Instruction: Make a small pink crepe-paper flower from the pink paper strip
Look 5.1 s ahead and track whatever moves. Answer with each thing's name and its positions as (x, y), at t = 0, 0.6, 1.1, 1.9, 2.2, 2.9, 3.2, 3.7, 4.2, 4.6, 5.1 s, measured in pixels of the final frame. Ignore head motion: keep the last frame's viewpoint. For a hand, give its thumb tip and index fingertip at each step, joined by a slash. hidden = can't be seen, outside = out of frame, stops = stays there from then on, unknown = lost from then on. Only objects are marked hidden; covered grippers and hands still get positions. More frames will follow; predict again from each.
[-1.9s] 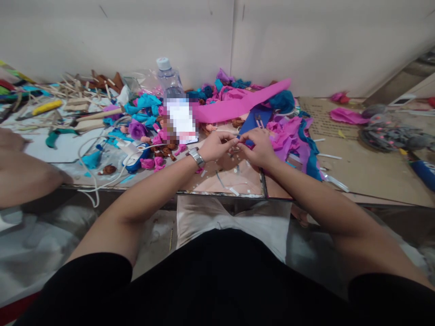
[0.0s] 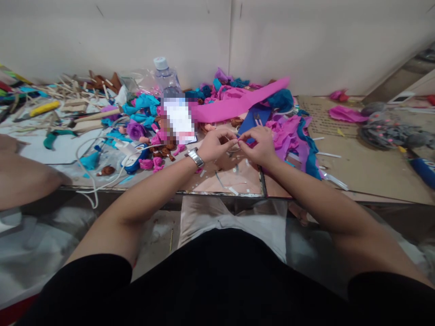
left hand: (239, 141)/(235, 142) (237, 144)/(234, 146) (238, 143)/(233, 144) (235, 131)/(228, 137) (235, 128)/(229, 134) (239, 136)/(233, 142) (241, 139)/(234, 144) (240, 140)/(237, 143) (237, 140)/(240, 140) (239, 141)/(238, 141) (241, 141)/(235, 144)
right hand: (239, 142)/(240, 142) (236, 141)/(239, 143) (235, 142)/(238, 144) (241, 136)/(238, 133) (242, 134)/(240, 138) (237, 141)/(236, 139) (237, 140)/(240, 144) (236, 141)/(239, 145) (235, 139)/(240, 142) stops

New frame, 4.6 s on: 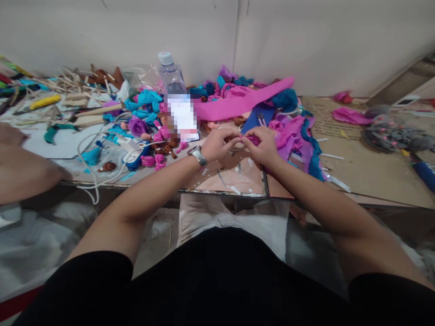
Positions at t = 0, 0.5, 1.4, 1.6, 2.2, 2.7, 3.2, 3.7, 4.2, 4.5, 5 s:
left hand: (242, 139)/(241, 140) (244, 140)/(238, 143) (239, 138)/(236, 142) (243, 141)/(236, 143) (242, 139)/(235, 143) (240, 138)/(233, 142) (240, 142)/(234, 144) (241, 145)/(235, 148) (241, 146)/(236, 148) (238, 143)/(236, 147) (236, 141)/(233, 145)

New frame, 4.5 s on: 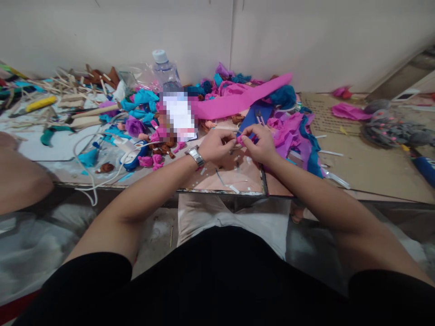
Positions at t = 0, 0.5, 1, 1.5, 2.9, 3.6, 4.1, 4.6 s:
left hand: (236, 142)/(234, 146) (234, 139)/(232, 143) (238, 138)/(238, 138) (235, 139)/(233, 140) (238, 141)/(232, 144) stops

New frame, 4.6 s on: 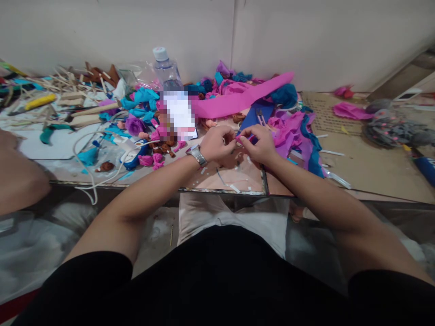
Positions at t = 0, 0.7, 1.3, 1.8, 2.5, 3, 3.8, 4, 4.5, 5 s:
left hand: (236, 142)/(232, 143) (235, 141)/(233, 142) (235, 140)/(234, 140) (235, 139)/(233, 139) (233, 140)/(233, 140) (235, 137)/(234, 137) (239, 138)/(235, 139) (241, 138)/(237, 137) (241, 134)/(236, 133) (242, 134)/(237, 136)

